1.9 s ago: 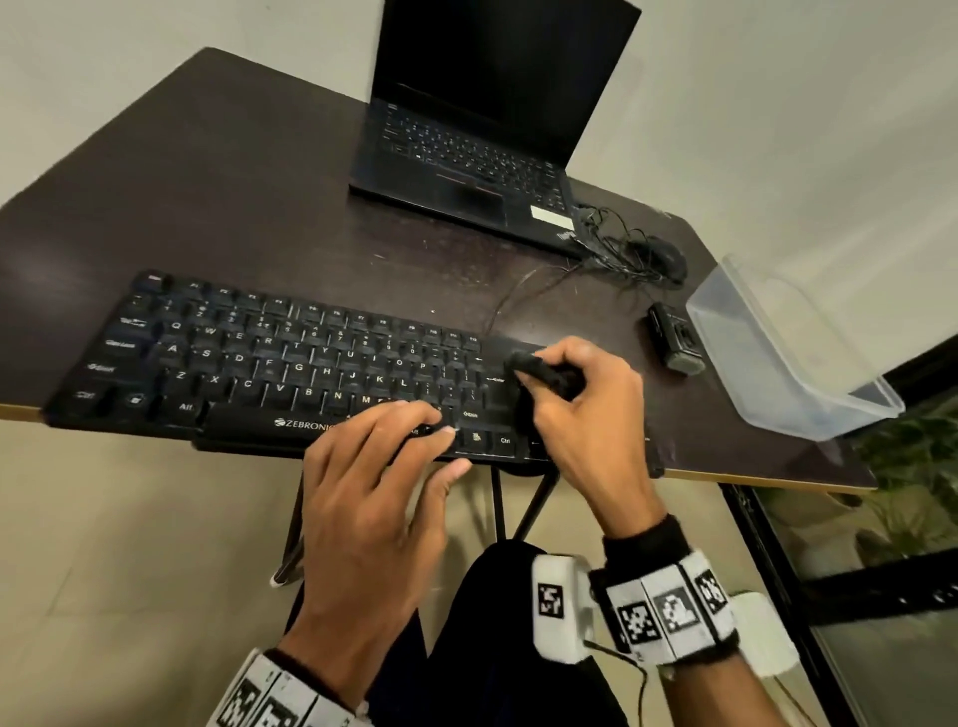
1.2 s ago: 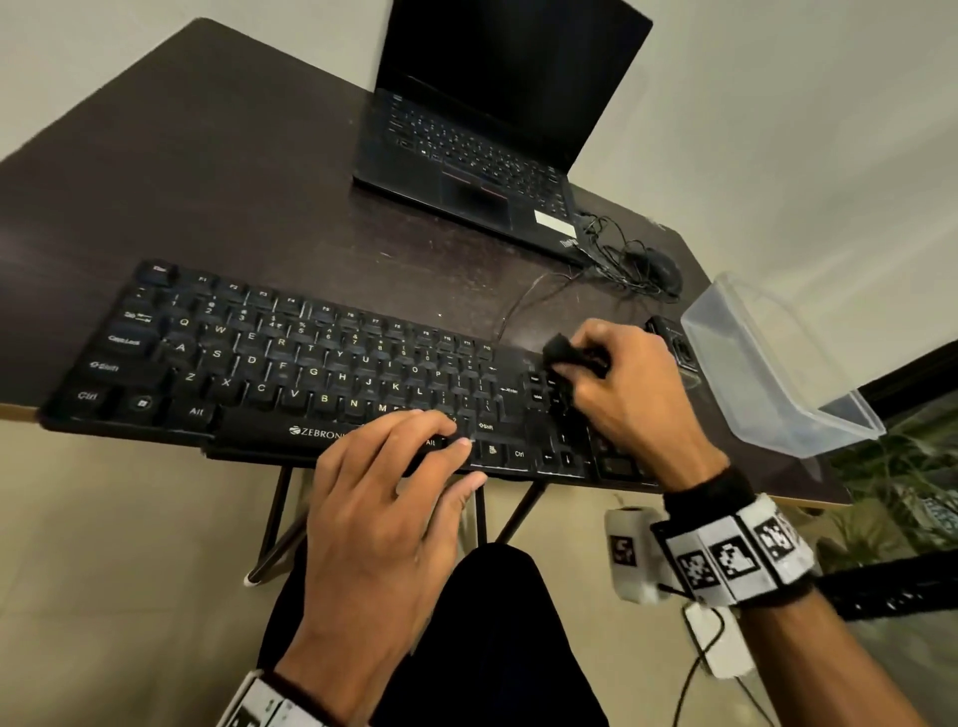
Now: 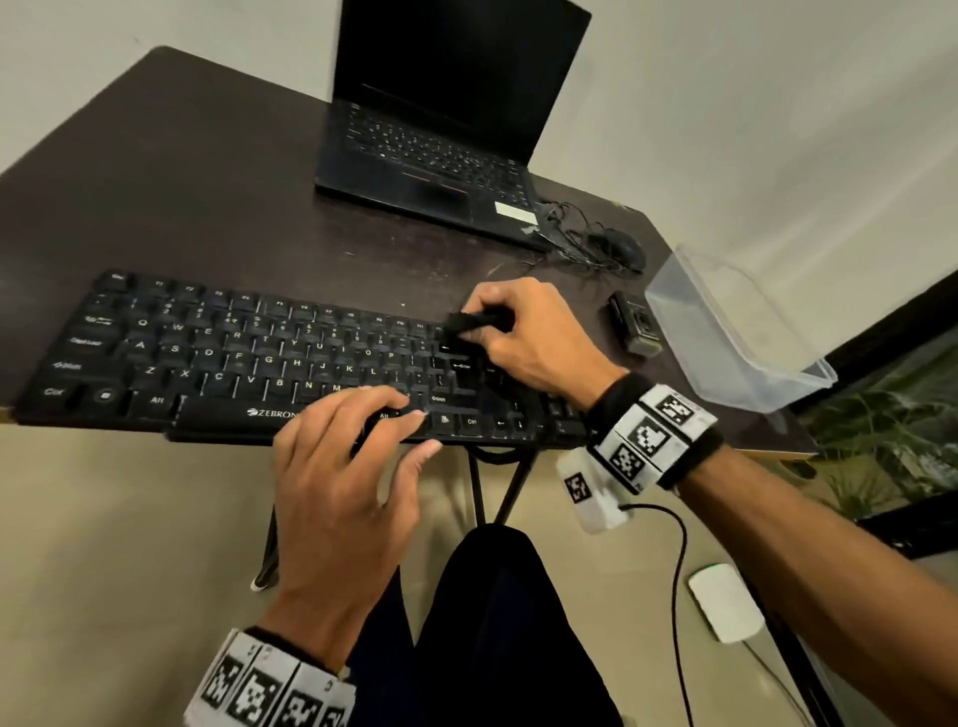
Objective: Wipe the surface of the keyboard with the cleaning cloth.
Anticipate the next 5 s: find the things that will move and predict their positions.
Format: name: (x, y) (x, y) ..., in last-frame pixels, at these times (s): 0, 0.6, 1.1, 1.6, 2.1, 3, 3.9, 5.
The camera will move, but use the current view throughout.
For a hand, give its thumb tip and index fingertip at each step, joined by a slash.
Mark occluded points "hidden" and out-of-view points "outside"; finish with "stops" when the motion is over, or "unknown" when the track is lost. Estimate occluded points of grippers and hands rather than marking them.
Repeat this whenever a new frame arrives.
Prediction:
black cleaning cloth: (476, 322) (562, 347) (530, 425) (536, 439) (582, 436) (563, 404) (553, 371) (528, 342)
left hand: (419, 447)/(411, 428) (421, 446)/(412, 424) (490, 451)/(476, 431) (465, 442)/(456, 432) (462, 441)/(456, 430) (463, 440)/(455, 430) (484, 445)/(471, 425) (491, 453)/(486, 430)
right hand: (468, 335)/(465, 336) (565, 363)/(550, 355) (536, 440)/(532, 419) (537, 466)/(531, 436) (573, 454)/(573, 439) (569, 424)/(561, 392) (517, 390)/(560, 355) (493, 378)/(513, 327)

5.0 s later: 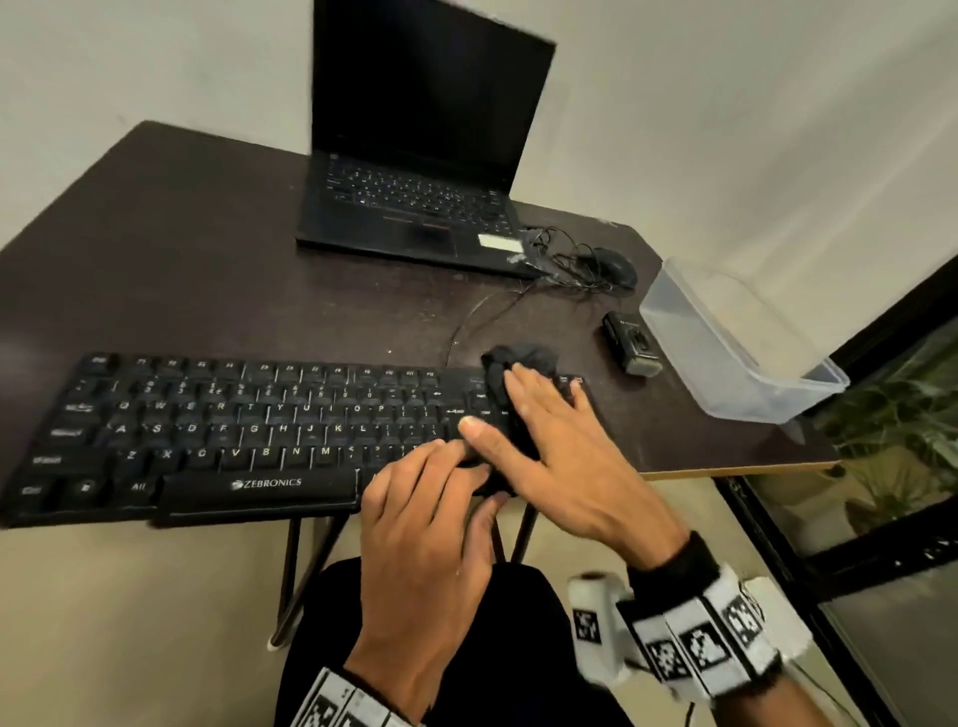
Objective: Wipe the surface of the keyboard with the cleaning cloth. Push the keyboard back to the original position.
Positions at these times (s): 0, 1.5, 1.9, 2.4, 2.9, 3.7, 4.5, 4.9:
black Zebronics keyboard: (329, 433) (329, 433) (329, 433) (329, 433) (329, 433) (329, 433) (451, 427) (443, 388)
black cleaning cloth: (516, 382) (610, 433) (573, 453) (551, 448) (452, 459) (638, 412) (681, 403) (680, 392)
left hand: (489, 501)/(483, 476) (545, 497)/(543, 475) (514, 491)/(526, 469) (416, 509)/(360, 452) (360, 508)/(280, 430) (401, 510)/(348, 439) (368, 503)/(205, 399) (358, 457)/(221, 340)
right hand: (479, 429)/(503, 364) (596, 437)/(620, 439) (567, 457)/(583, 462) (540, 452)/(551, 464) (443, 472)/(456, 479) (651, 406)/(656, 403) (623, 440)/(650, 406) (611, 392)/(638, 356)

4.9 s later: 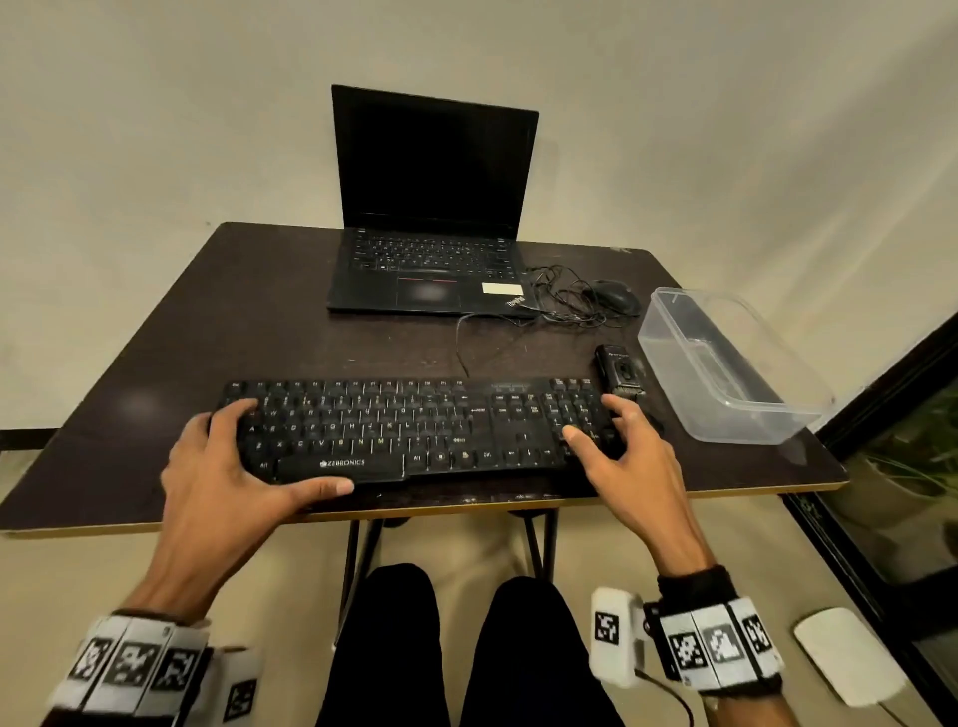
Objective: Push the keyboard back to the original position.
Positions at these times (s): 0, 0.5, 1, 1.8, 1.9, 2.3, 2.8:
black Zebronics keyboard: (419, 430) (420, 346) (423, 337) stops
black cleaning cloth: (636, 424) hidden hidden (634, 440) (641, 450) (761, 415) (805, 337)
small black action camera: (620, 372) (620, 372) (620, 372) (620, 372) (620, 372) (629, 380) (646, 326)
left hand: (350, 487)/(258, 402) (369, 372)/(289, 317) (372, 366)/(293, 315) (624, 391)/(618, 335) (637, 397)/(630, 341) (637, 401)/(635, 360) (670, 333)/(677, 336)
right hand: (568, 427)/(604, 392) (514, 341)/(557, 327) (510, 340)/(550, 326) (628, 444)/(623, 419) (635, 450)/(631, 429) (738, 422)/(739, 407) (795, 336)/(795, 328)

